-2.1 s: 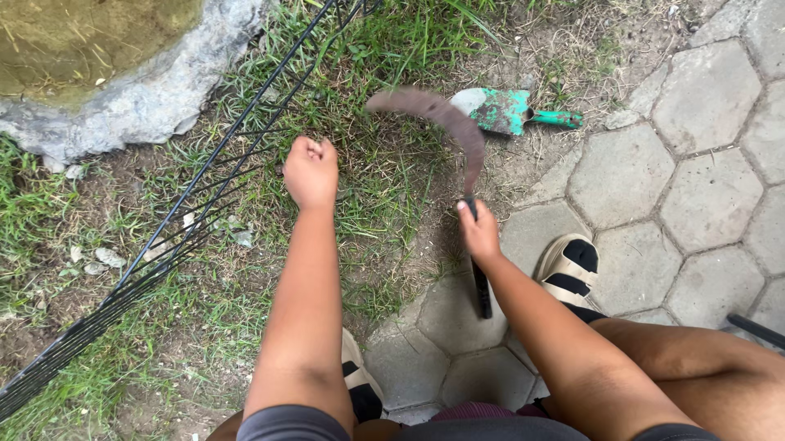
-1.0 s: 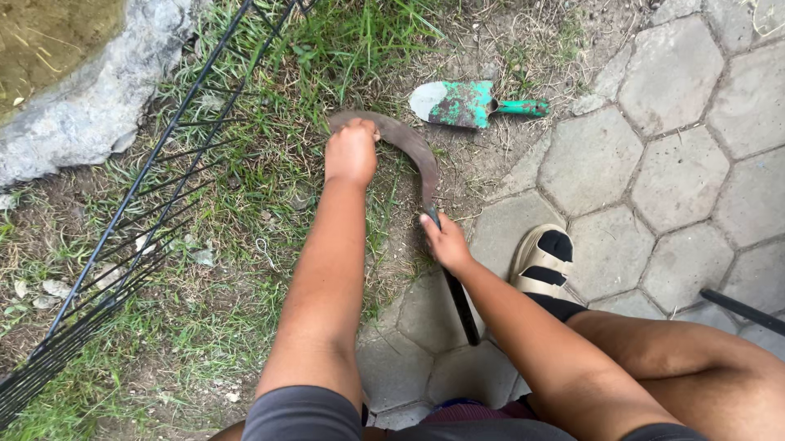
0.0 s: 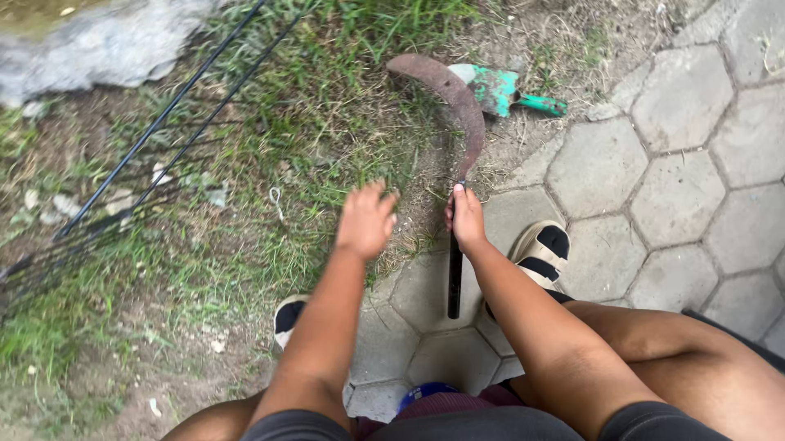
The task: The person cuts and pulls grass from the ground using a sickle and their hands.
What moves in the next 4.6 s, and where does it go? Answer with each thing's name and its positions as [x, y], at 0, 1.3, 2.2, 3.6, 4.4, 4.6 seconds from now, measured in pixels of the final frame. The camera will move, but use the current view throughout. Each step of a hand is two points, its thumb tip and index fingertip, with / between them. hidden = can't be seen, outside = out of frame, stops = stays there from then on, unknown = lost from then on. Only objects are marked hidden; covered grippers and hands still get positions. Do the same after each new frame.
rusty sickle with black handle: [472, 147] [401, 282] [368, 202] [415, 271] [476, 165] [480, 150]
left hand: [394, 215]/[394, 190] [271, 329]/[260, 300] [245, 302]/[217, 263] [264, 296]/[259, 275] [224, 301]/[221, 282] [255, 251]/[252, 227]
right hand: [459, 187]/[452, 202] [440, 287]/[420, 268] [413, 234]/[395, 209] [462, 280]/[441, 265] [469, 216]/[476, 203] [468, 194]/[472, 202]

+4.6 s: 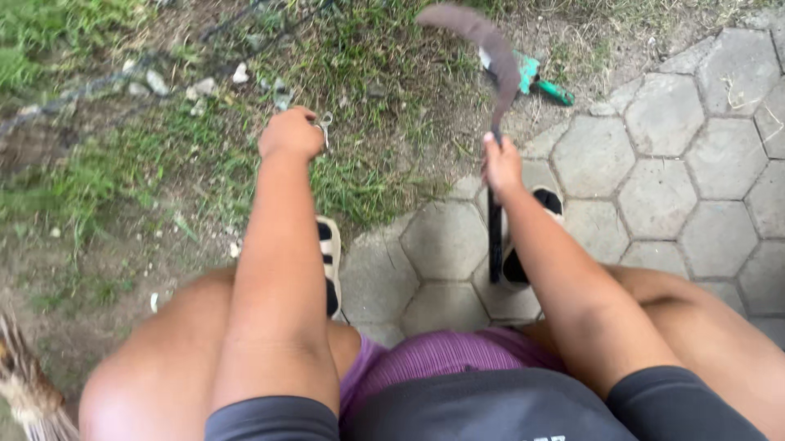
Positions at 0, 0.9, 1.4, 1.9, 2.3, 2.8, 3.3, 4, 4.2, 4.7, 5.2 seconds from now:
rusty sickle with black handle: [504, 98] [451, 118] [424, 122] [456, 119] [445, 114] [425, 105] [417, 99] [407, 127] [430, 123] [450, 121] [429, 126]
left hand: [311, 133]/[312, 117] [378, 93]/[370, 66] [363, 82]/[367, 82] [352, 101]/[341, 111] [353, 75]/[342, 45] [343, 67]/[343, 66] [343, 68]/[345, 68] [345, 67]/[347, 65] [344, 64]/[346, 64] [358, 100]/[349, 105] [360, 99]/[356, 100]
right hand: [488, 136]/[490, 146] [445, 148]/[448, 160] [428, 153]/[433, 166] [449, 150]/[452, 162] [438, 145]/[441, 157] [421, 137]/[426, 148] [415, 126]/[422, 138] [409, 152]/[419, 161] [429, 155]/[435, 162] [444, 152]/[448, 163] [428, 155]/[434, 165]

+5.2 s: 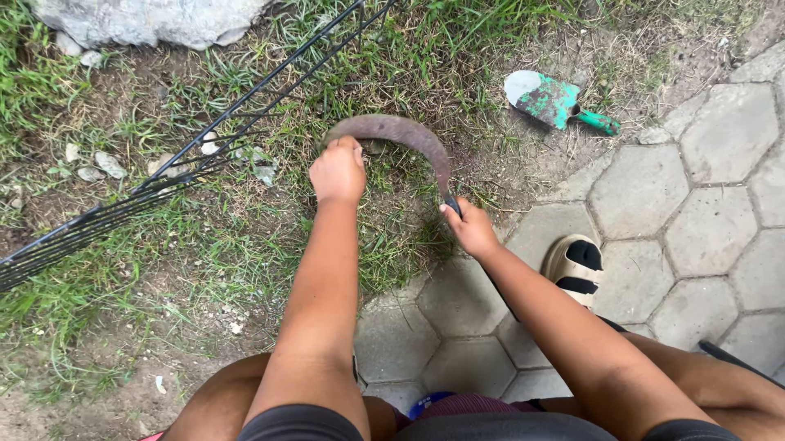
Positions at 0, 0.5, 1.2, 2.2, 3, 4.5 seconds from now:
rusty sickle with black handle: [442, 169] [487, 156] [478, 189] [459, 220] [503, 152] [483, 109]
left hand: [357, 150]/[353, 150] [351, 132]/[344, 147] [399, 156]/[402, 151] [396, 147]/[398, 145] [396, 100]/[378, 61] [413, 63]/[415, 48]
right hand: [443, 206]/[450, 213] [476, 197]/[479, 211] [469, 225]/[471, 238] [462, 252]/[464, 258] [484, 189]/[482, 203] [474, 148]/[478, 159]

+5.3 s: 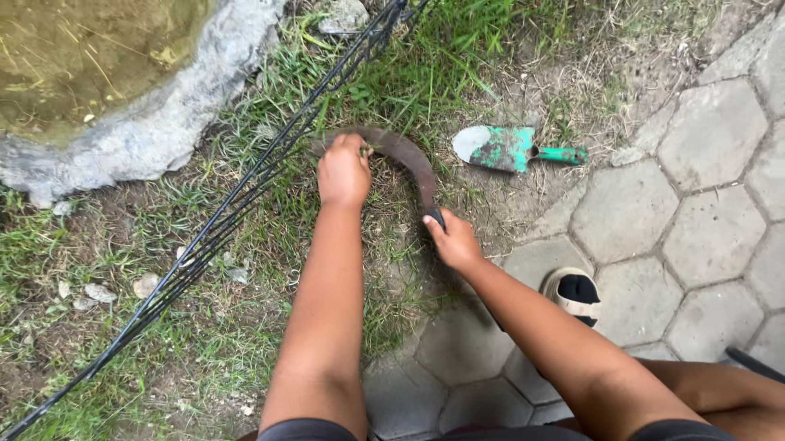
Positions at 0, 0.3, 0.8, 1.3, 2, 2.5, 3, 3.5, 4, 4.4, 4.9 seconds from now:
rusty sickle with black handle: [426, 184] [422, 187] [444, 197] [480, 180] [515, 182] [484, 168] [478, 168] [458, 168] [463, 192] [492, 179] [495, 167]
small tuft of green grass: hidden hidden hidden hidden hidden [399, 102] [386, 112] [390, 116] [372, 132] hidden hidden
left hand: [360, 155]/[361, 145] [361, 159]/[363, 153] [349, 161]/[348, 153] [387, 227]/[372, 218] [418, 130]/[406, 95] [394, 117]/[397, 120] [382, 123]/[389, 133] [390, 123]/[391, 138] [362, 129]/[369, 124] [352, 191]/[348, 171] [358, 129]/[329, 101]
right hand: [428, 217]/[433, 216] [425, 221]/[432, 222] [449, 233]/[453, 229] [476, 222]/[480, 234] [493, 223]/[493, 237] [470, 208]/[471, 223] [463, 207]/[464, 218] [452, 203]/[457, 213] [460, 224]/[468, 236] [476, 216]/[478, 230] [473, 207]/[474, 220]

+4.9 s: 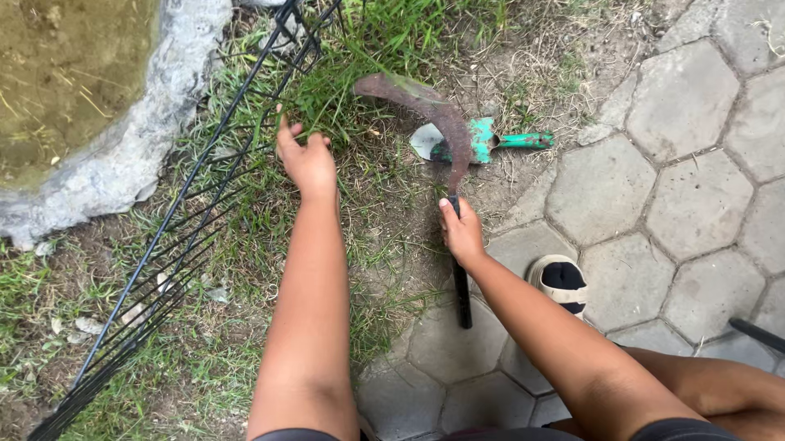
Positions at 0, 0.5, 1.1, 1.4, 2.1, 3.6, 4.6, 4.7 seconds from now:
rusty sickle with black handle: [460, 159] [428, 169] [422, 172] [424, 168] [455, 160] [418, 140] [432, 174] [438, 178]
bunch of long grass blades: hidden hidden hidden hidden hidden [375, 140] [375, 197] [376, 219]
left hand: [316, 139]/[284, 115] [307, 141]/[304, 136] [311, 147]/[311, 143] [321, 163]/[321, 164] [342, 115]/[289, 81] [348, 144]/[351, 132] [341, 193]/[345, 187] [345, 207]/[351, 202]
right hand: [443, 202]/[446, 215] [423, 207]/[429, 218] [420, 210]/[429, 212] [422, 205]/[432, 211] [445, 199]/[451, 206] [426, 181]/[436, 184] [435, 214]/[447, 221] [440, 218]/[450, 227]

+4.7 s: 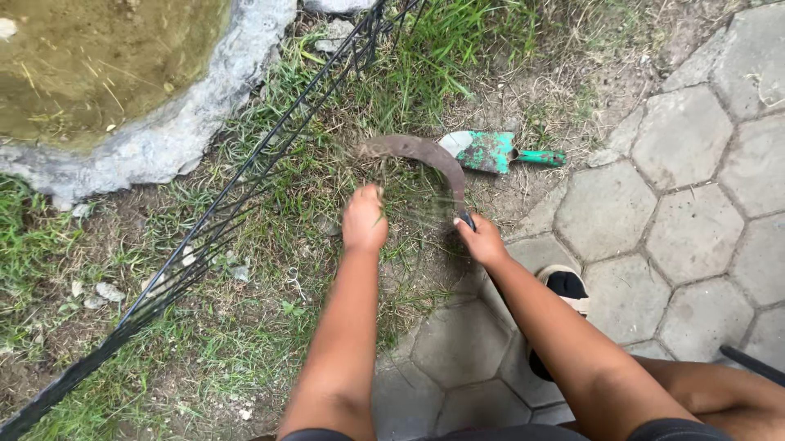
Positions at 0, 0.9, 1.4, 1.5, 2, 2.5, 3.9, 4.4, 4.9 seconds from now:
rusty sickle with black handle: [457, 184] [563, 201] [601, 344] [613, 394] [666, 252] [525, 114] [431, 122] [456, 134] [500, 100]
left hand: [371, 198]/[377, 195] [392, 322]/[400, 273] [448, 326]/[436, 294] [474, 332]/[473, 302] [414, 297]/[410, 271] [380, 196]/[376, 183] [367, 146]/[369, 158] [355, 144]/[359, 141] [375, 174]/[373, 163]
right hand: [457, 221]/[465, 232] [531, 247]/[537, 251] [627, 372]/[654, 357] [645, 424]/[675, 405] [694, 287]/[728, 269] [543, 151]/[563, 150] [458, 145]/[467, 139] [480, 155]/[488, 150] [513, 133]/[523, 136]

